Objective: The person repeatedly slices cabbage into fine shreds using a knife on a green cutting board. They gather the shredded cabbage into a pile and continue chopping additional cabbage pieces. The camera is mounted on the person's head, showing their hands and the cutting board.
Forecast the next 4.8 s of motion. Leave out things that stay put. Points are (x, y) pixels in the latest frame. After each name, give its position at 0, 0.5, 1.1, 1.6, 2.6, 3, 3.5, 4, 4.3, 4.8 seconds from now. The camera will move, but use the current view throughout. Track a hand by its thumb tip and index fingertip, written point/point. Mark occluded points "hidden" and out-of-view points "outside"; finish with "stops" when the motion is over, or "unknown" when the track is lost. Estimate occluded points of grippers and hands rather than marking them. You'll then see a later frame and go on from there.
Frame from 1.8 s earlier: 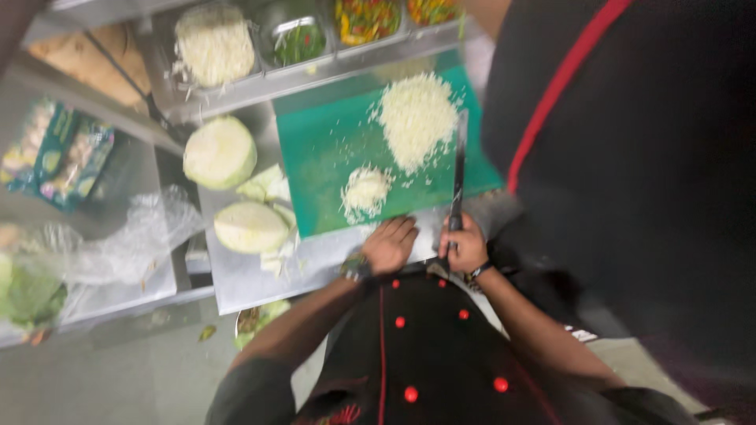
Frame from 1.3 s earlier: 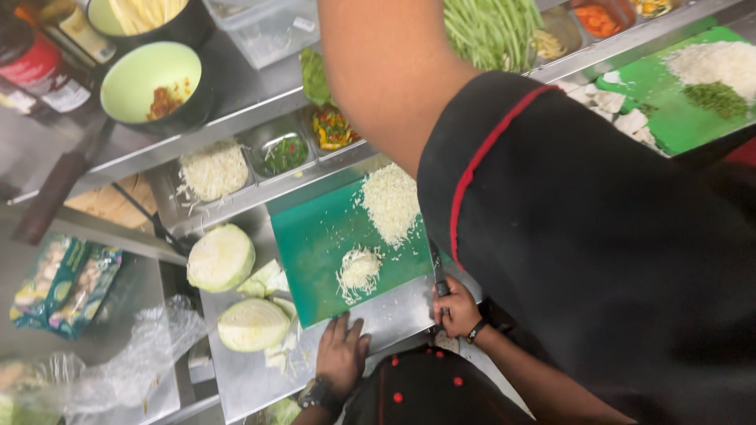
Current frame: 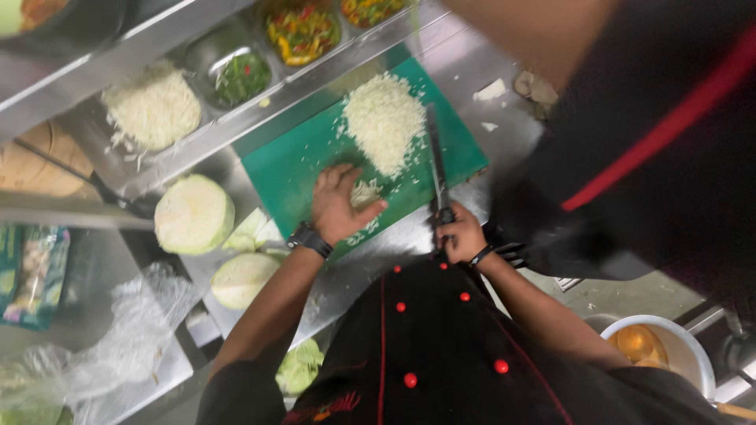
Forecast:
long black-handled knife: (438, 175) hidden hidden (432, 201) (381, 211) (378, 207) (374, 205) (373, 187) (374, 200) (377, 215)
small bunch of shredded cabbage: (365, 196) (395, 235) (395, 235) (389, 213) (354, 216) (354, 215) (354, 213) (356, 206) (353, 205) (344, 213)
left hand: (379, 202)/(357, 173) (386, 204)/(389, 182) (356, 187)/(341, 169) (394, 221)/(382, 195) (366, 196)/(362, 192) (365, 197)/(359, 193) (362, 197)/(358, 194) (376, 211)/(350, 191) (367, 206)/(353, 186) (361, 218)/(329, 187)
right hand: (448, 235)/(439, 237) (445, 239)/(431, 231) (449, 240)/(434, 228) (436, 250)/(427, 244) (426, 258)/(414, 228) (426, 271)/(411, 246) (418, 266)/(409, 237) (428, 251)/(413, 213) (424, 274)/(409, 228) (414, 284)/(395, 232)

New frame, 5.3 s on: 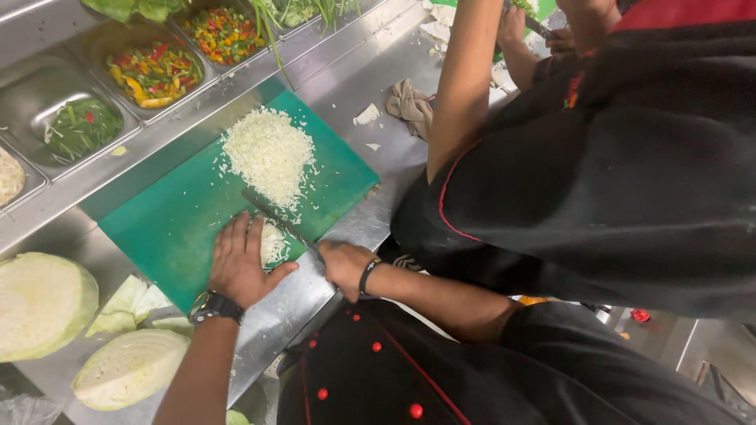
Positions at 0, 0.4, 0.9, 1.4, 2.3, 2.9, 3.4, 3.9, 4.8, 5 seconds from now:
long black-handled knife: (295, 233) (292, 235) (291, 238) (285, 220) (276, 188) (276, 188) (286, 172) (303, 228) (295, 229) (279, 227)
small bunch of shredded cabbage: (272, 244) (270, 239) (269, 241) (267, 239) (273, 247) (274, 247) (282, 232) (278, 242) (278, 236) (277, 229)
left hand: (292, 265)/(256, 216) (287, 247)/(253, 215) (290, 247)/(253, 214) (290, 251)/(249, 215) (292, 259)/(260, 225) (293, 258)/(261, 225) (297, 250)/(272, 213) (282, 236)/(277, 233) stops
right hand: (343, 288)/(327, 255) (351, 298)/(331, 258) (331, 269)/(330, 259) (327, 270)/(326, 251) (317, 250)/(302, 246) (318, 249)/(304, 245) (330, 237)/(321, 232) (364, 267)/(341, 239) (351, 282)/(331, 257) (340, 274)/(326, 247)

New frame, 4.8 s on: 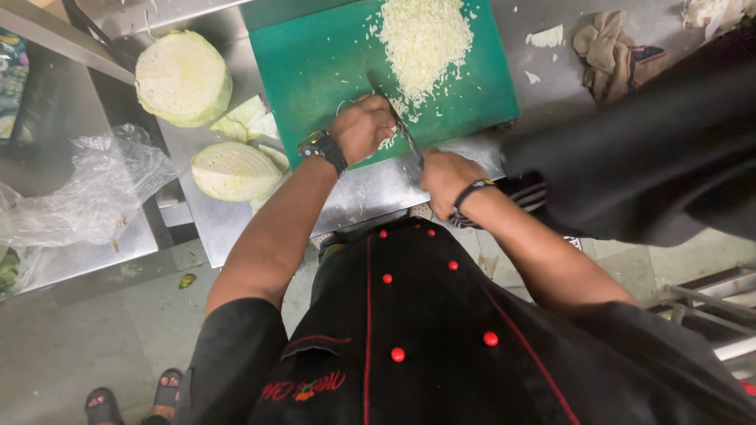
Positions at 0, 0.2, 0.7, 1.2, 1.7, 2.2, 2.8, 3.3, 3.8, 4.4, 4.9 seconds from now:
long black-handled knife: (405, 132) (392, 122) (393, 107) (395, 133) (385, 128) (381, 111) (377, 131) (380, 137) (384, 136) (382, 140) (381, 129)
left hand: (388, 135)/(390, 128) (387, 137)/(389, 132) (387, 142)/(383, 123) (379, 141)/(379, 130) (379, 142)/(377, 132) (376, 154)/(375, 137) (374, 148)/(372, 140) (375, 151)/(372, 140) (368, 145)/(364, 136) (370, 146)/(366, 138) (371, 156)/(368, 137)
right hand: (433, 210)/(426, 178) (427, 198)/(426, 165) (426, 186)/(424, 152) (433, 212)/(422, 183) (417, 194)/(418, 171) (420, 191)/(415, 166) (414, 193)/(416, 165) (408, 192)/(407, 168) (420, 209)/(407, 185) (409, 201)/(407, 171) (419, 213)/(409, 183)

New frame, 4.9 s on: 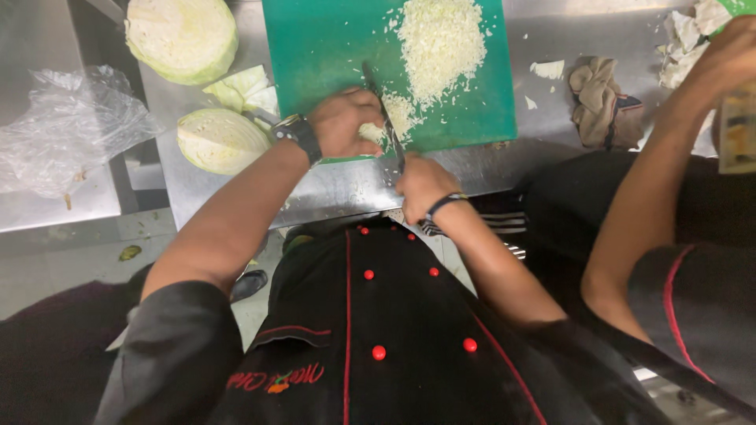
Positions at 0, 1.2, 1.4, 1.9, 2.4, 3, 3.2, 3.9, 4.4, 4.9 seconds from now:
long black-handled knife: (389, 126) (391, 128) (379, 137) (378, 134) (380, 127) (377, 129) (370, 122) (374, 129) (365, 128) (360, 119)
left hand: (374, 150)/(375, 131) (377, 148)/(386, 128) (376, 141)/(381, 131) (372, 139)/(375, 135) (361, 147)/(362, 135) (364, 143)/(364, 139) (364, 142)/(364, 138) (359, 137)/(358, 136) stops
right hand: (408, 217)/(404, 186) (406, 216)/(404, 182) (400, 194)/(405, 170) (396, 215)/(391, 185) (405, 206)/(401, 183) (398, 209)/(394, 188) (400, 201)/(403, 174) (393, 211)/(393, 176) (391, 203)/(391, 179) (388, 193)/(394, 169)

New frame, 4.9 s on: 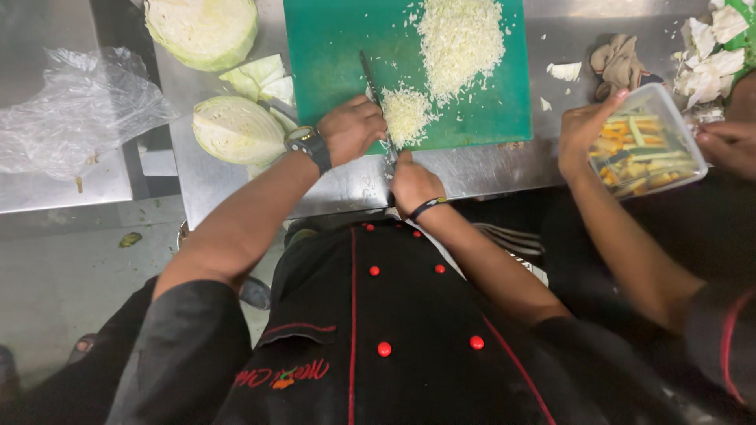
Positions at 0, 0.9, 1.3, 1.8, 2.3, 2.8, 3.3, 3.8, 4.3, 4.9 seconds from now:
long black-handled knife: (383, 116) (401, 105) (395, 131) (380, 115) (377, 108) (375, 111) (474, 101) (535, 117) (513, 122) (482, 121)
small bunch of shredded cabbage: (404, 116) (398, 119) (402, 116) (402, 111) (401, 107) (403, 113) (414, 117) (495, 33) hidden hidden
left hand: (380, 138)/(381, 133) (376, 141)/(377, 94) (376, 134)/(378, 125) (376, 130)/(374, 129) (373, 129)/(377, 128) (365, 127)/(371, 130) (426, 154)/(389, 83) (518, 35)/outside (483, 131)/(486, 109) (246, 141)/(176, 125)
right hand: (407, 192)/(414, 168) (419, 183)/(427, 153) (415, 209)/(419, 170) (406, 190)/(412, 169) (400, 196)/(409, 162) (397, 200)/(403, 159) (452, 189)/(448, 177) (475, 179)/(483, 160) (466, 194)/(466, 176) (451, 174)/(455, 156)

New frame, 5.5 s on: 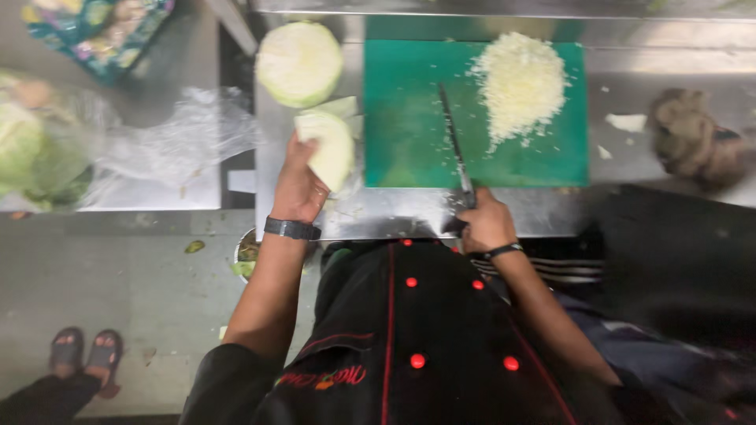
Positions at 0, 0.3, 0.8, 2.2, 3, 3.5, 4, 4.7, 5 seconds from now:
long black-handled knife: (457, 153) (448, 165) (447, 173) (401, 186) (412, 140) (412, 140) (412, 140) (415, 137) (420, 142)
cabbage wedge: (327, 148) (399, 155) (400, 142) (307, 189) (344, 201) (330, 222) (319, 216) (339, 198) (340, 192)
pale inner cabbage chunk: hidden hidden hidden hidden hidden (331, 169) (298, 142) stops
left hand: (314, 143)/(317, 123) (407, 168)/(388, 116) (410, 141)/(375, 113) (274, 190)/(290, 176) (323, 190)/(348, 176) (286, 214)/(301, 205) (280, 215)/(297, 204) (329, 198)/(335, 189) (337, 204)/(334, 184)
right hand: (468, 226)/(459, 215) (468, 226)/(465, 193) (462, 224)/(466, 196) (410, 221)/(407, 192) (351, 220)/(331, 190) (354, 169)/(344, 157) (360, 223)/(339, 208) (422, 195)/(412, 185) (438, 190)/(433, 158)

